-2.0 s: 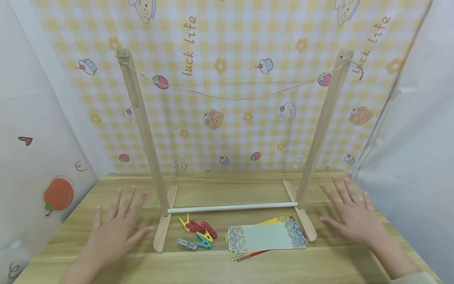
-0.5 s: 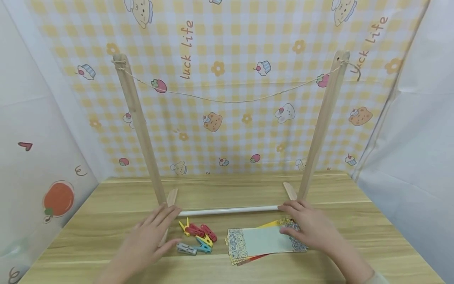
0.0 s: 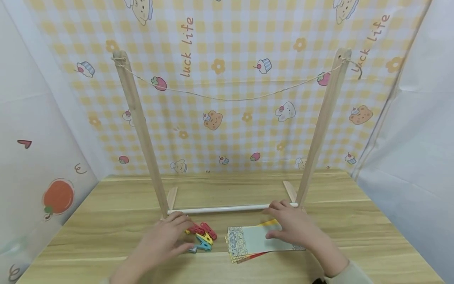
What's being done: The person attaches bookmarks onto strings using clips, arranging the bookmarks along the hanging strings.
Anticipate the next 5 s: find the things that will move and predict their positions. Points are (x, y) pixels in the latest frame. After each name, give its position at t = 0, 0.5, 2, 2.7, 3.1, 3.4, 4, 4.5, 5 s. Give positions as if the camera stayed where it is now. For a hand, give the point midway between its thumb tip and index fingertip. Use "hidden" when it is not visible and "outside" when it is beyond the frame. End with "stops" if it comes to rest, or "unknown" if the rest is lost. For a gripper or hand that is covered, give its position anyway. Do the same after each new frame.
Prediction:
teal plastic clip: (204, 245) (204, 245) (203, 247) (206, 241) (210, 237) (214, 231) (215, 215) (223, 200) (228, 180)
gray plastic clip: (192, 249) hidden (177, 262) (180, 259) stops
pale green bookmark with blue patterned ends: (264, 238) (263, 239) (264, 239) (267, 238) (268, 237) (267, 235) (265, 224) (268, 209) (273, 192)
left hand: (192, 239) (197, 247) (195, 250) (202, 242) (207, 240) (211, 235) (212, 218) (219, 200) (225, 178)
right hand: (262, 227) (256, 239) (260, 240) (259, 232) (260, 230) (260, 227) (263, 217) (271, 204) (280, 188)

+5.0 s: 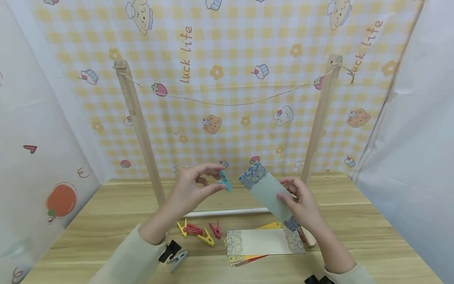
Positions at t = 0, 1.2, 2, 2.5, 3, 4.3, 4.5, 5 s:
teal plastic clip: (226, 181) (254, 110) (269, 73) (291, 71) (301, 70) (313, 79) (314, 79) (321, 81)
pale green bookmark with blue patterned ends: (270, 194) (291, 155) (307, 137) (311, 132) (313, 130) (316, 125) stops
left hand: (223, 180) (252, 107) (269, 67) (291, 64) (302, 59) (315, 66) (316, 67) (325, 68)
right hand: (277, 190) (302, 152) (317, 134) (321, 129) (324, 126) (328, 121) (327, 121) (323, 126)

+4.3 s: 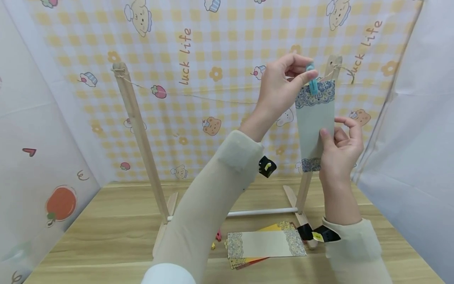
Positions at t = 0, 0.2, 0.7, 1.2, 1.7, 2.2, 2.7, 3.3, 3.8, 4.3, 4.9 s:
left hand: (314, 67) (316, 68) (324, 69) (317, 73) (308, 83) (292, 113) (260, 140) (220, 171) (195, 186) (181, 205) (183, 239)
right hand: (328, 122) (327, 122) (324, 127) (327, 132) (333, 139) (342, 153) (328, 168) (303, 185) (283, 196) (267, 212) (254, 229)

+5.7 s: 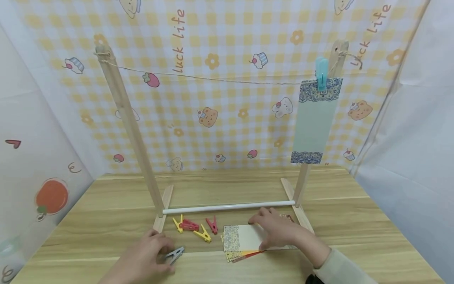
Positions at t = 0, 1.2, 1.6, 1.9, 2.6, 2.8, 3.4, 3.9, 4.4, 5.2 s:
gray plastic clip: (175, 254) (175, 253) (175, 249) (178, 248) (183, 245) (185, 246) (190, 234) (192, 209) (198, 188) (210, 156)
cream bookmark with patterned ends: (260, 237) (260, 236) (261, 237) (263, 239) (262, 237) (261, 235) (260, 229) (260, 220) (262, 204) (268, 179)
left hand: (173, 267) (168, 261) (171, 254) (176, 249) (179, 245) (179, 246) (187, 231) (189, 209) (196, 186) (206, 153)
right hand: (253, 240) (253, 241) (254, 238) (254, 232) (252, 229) (252, 226) (254, 219) (257, 211) (263, 196) (275, 172)

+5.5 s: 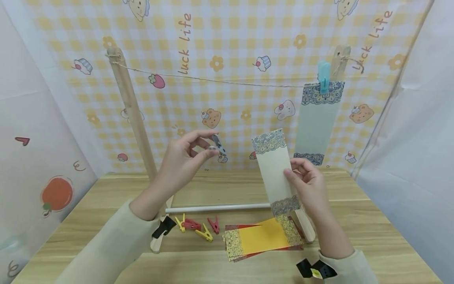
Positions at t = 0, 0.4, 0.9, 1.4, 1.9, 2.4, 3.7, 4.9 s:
gray plastic clip: (219, 146) (228, 131) (240, 110) (256, 96) (271, 90) (281, 78) (291, 77) (290, 81)
cream bookmark with patterned ends: (276, 173) (281, 164) (291, 145) (291, 141) (290, 135) stops
left hand: (215, 143) (227, 128) (238, 106) (254, 91) (271, 86) (282, 72) (295, 66) (295, 72)
right hand: (283, 167) (290, 160) (300, 143) (300, 136) (301, 132) (301, 129) stops

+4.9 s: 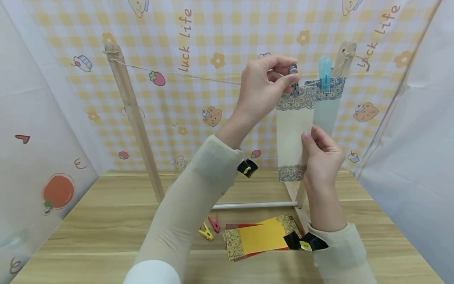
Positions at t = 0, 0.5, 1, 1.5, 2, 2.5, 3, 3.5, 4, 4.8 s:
gray plastic clip: (294, 79) (296, 82) (297, 84) (297, 86) stops
left hand: (299, 69) (302, 72) (301, 73) (298, 73) (297, 79) (296, 91) (291, 107) (271, 131) (239, 158) (204, 194)
right hand: (305, 127) (304, 128) (303, 130) (303, 134) (310, 139) (320, 147) (325, 154) (317, 163) (300, 175) (256, 202)

